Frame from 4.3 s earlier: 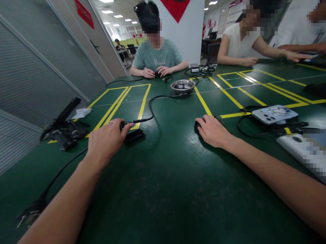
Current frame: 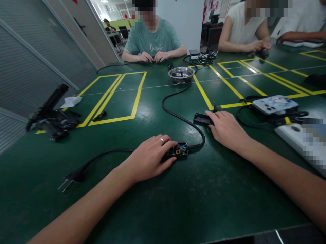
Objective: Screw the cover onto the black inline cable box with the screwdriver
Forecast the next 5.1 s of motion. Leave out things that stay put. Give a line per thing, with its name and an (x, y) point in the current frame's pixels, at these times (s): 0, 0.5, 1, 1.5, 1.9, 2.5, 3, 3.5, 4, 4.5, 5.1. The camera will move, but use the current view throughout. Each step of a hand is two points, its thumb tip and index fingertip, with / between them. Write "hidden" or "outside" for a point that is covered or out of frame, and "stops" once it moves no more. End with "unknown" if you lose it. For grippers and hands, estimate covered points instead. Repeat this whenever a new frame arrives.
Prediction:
black cable box cover: (203, 120) (205, 116) (206, 122) (189, 139) (186, 138) (172, 148) (172, 148) (172, 149) (184, 148) (181, 148) (184, 146)
long screwdriver with dark green handle: (218, 109) (218, 109) (218, 109) (218, 109) (218, 109) (218, 109) (218, 109) (218, 109) (231, 126) (233, 112) (246, 97)
left hand: (174, 158)/(178, 146) (174, 158)/(178, 146) (169, 161)/(168, 145) (162, 153)/(163, 153) (161, 153)/(163, 153) (162, 154)/(162, 154) (162, 155)/(162, 155) (162, 157)/(164, 144) (190, 167)/(190, 139) (181, 160)/(186, 139) (179, 158)/(186, 149)
right hand: (210, 125)/(207, 112) (210, 123)/(209, 110) (210, 123)/(211, 107) (195, 146)/(187, 126) (191, 151)/(181, 128) (183, 156)/(174, 148) (182, 155)/(173, 148) (184, 157)/(175, 141) (216, 119)/(225, 115) (228, 95)/(229, 103) (239, 93)/(247, 90)

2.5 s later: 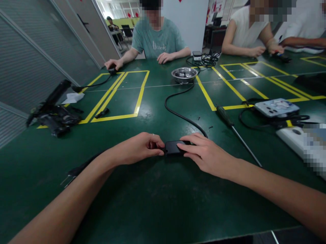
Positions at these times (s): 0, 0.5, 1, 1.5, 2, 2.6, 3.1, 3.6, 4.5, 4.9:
black cable box base shell: (176, 154) (177, 154) (177, 154) (186, 154) (184, 155) (187, 154) (187, 153) (187, 152) (185, 153) (184, 153)
black cable box cover: (176, 146) (176, 147) (177, 147) (188, 147) (186, 147) (189, 145) (188, 145) (188, 145) (186, 146) (186, 146)
long screwdriver with dark green handle: (232, 127) (232, 127) (232, 127) (234, 127) (236, 113) (251, 99) (242, 108) stops
small black screw: (199, 118) (199, 118) (199, 118) (199, 118) (199, 118) (201, 118) (191, 134) (189, 141) (192, 137) (192, 138)
left hand: (166, 152)/(165, 153) (166, 153)/(165, 153) (166, 156)/(167, 143) (193, 166)/(193, 138) (184, 159)/(190, 138) (182, 157)/(190, 148) (182, 158)/(191, 148) (182, 157)/(191, 149) (182, 157)/(191, 143) (183, 158)/(190, 142)
right hand: (187, 155)/(177, 147) (186, 154)/(176, 147) (187, 156)/(179, 140) (219, 120)/(228, 117) (233, 97)/(232, 105) (244, 95)/(252, 92) (243, 102)/(245, 100) (239, 102)/(241, 103) (240, 103)/(243, 102) (242, 102)/(244, 102)

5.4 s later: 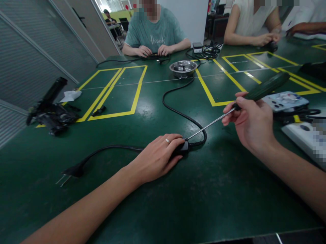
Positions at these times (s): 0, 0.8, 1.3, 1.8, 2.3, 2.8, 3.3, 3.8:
black power cable with inline circuit board: (177, 147) (177, 147) (177, 147) (177, 148) (177, 147) (177, 146) (184, 143) (183, 143)
long screwdriver with dark green handle: (238, 106) (237, 103) (239, 101) (239, 104) (269, 95) (273, 95) (227, 113) (226, 114)
small black screw: (211, 124) (211, 124) (211, 124) (211, 124) (211, 124) (211, 122) (175, 140) (172, 143)
left hand: (181, 156)/(186, 143) (181, 156)/(186, 143) (181, 156)/(186, 143) (181, 156)/(186, 142) (180, 156)/(183, 140) (171, 157)/(173, 140) (176, 154)/(175, 136) (171, 150)/(174, 141)
right hand: (239, 96)/(239, 95) (237, 95)/(237, 100) (245, 94)/(237, 96) (243, 93)/(240, 98) (282, 72)/(277, 84) (290, 71)/(284, 79) (241, 94)/(228, 106) (239, 96)/(224, 107)

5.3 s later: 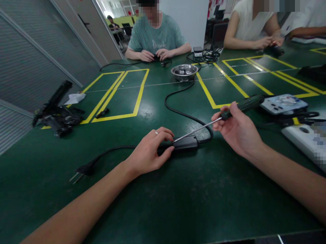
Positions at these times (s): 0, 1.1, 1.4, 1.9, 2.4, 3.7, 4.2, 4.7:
black power cable with inline circuit board: (185, 144) (185, 143) (185, 144) (185, 143) (185, 143) (185, 144) (185, 145) (127, 118)
black cable box base shell: (185, 148) (186, 148) (186, 148) (186, 148) (186, 148) (186, 149) (187, 150) (129, 121)
black cable box cover: (185, 142) (186, 142) (185, 142) (185, 142) (185, 141) (186, 142) (187, 142) (130, 115)
long screwdriver with dark green handle: (225, 116) (228, 114) (226, 117) (228, 118) (224, 114) (223, 114) (231, 124) (221, 117)
left hand: (171, 148)/(173, 142) (174, 152)/(177, 143) (175, 153)/(177, 142) (176, 153)/(178, 142) (176, 152)/(177, 142) (177, 153)/(177, 143) (185, 155)/(188, 139) (133, 121)/(129, 111)
right hand: (236, 100)/(223, 110) (235, 103)/(228, 106) (229, 112)/(227, 104) (228, 111)/(228, 107) (226, 112)/(222, 107) (228, 105)/(226, 108) (218, 110)/(219, 113) (216, 118)/(219, 114)

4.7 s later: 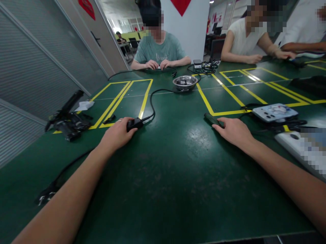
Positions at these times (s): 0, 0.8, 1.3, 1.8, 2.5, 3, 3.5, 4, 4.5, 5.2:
black power cable with inline circuit board: (133, 124) (133, 125) (136, 123) (138, 127) (137, 127) (133, 125) (129, 120) (126, 118) (144, 124) (174, 141)
black cable box base shell: (135, 127) (135, 128) (139, 127) (138, 130) (138, 130) (137, 129) (137, 129) (133, 131) (177, 142) (181, 157)
black cable box cover: (135, 122) (135, 123) (138, 121) (184, 152) (205, 116) (214, 114) (208, 118) (201, 122) stops
long screwdriver with dark green handle: (219, 124) (218, 120) (233, 125) stops
left hand: (138, 127)/(135, 118) (136, 127)/(133, 121) (141, 125)/(138, 118) (189, 167)/(187, 146) (138, 130)/(136, 126) (136, 126)/(132, 123) (133, 121)/(126, 119) (130, 120)/(123, 118) (148, 127)/(143, 122) (174, 146)/(174, 138)
right hand: (214, 125)/(217, 121) (218, 120)/(221, 123) (214, 121)/(212, 118) (192, 160)/(187, 144) (211, 109)/(206, 112) (219, 107)/(210, 105) (185, 129)/(182, 117) (135, 136)/(135, 130) (187, 147)/(177, 142) (194, 169)/(187, 160)

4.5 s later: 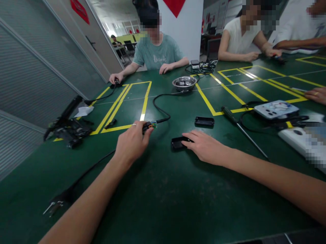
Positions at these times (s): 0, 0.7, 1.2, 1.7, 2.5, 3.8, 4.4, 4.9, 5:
black power cable with inline circuit board: (147, 127) (180, 143) (190, 152) (190, 154) stops
black cable box base shell: (181, 143) (188, 159) (189, 162) stops
black cable box cover: (204, 122) (204, 122) (204, 122) (204, 122) (204, 122) (210, 125) (214, 119) (219, 122) (212, 132)
left hand: (152, 129)/(146, 125) (179, 148)/(178, 140) (191, 168)/(190, 149) (187, 164)/(188, 152) (175, 158)/(174, 155) (176, 158)/(173, 160) stops
right hand: (191, 148)/(181, 144) (201, 170)/(193, 161) (205, 152)/(196, 148) (205, 155)/(199, 150) (205, 155)/(200, 153) (215, 130)/(214, 126) (219, 124)/(220, 118) (225, 125)/(231, 109) (219, 134)/(220, 118)

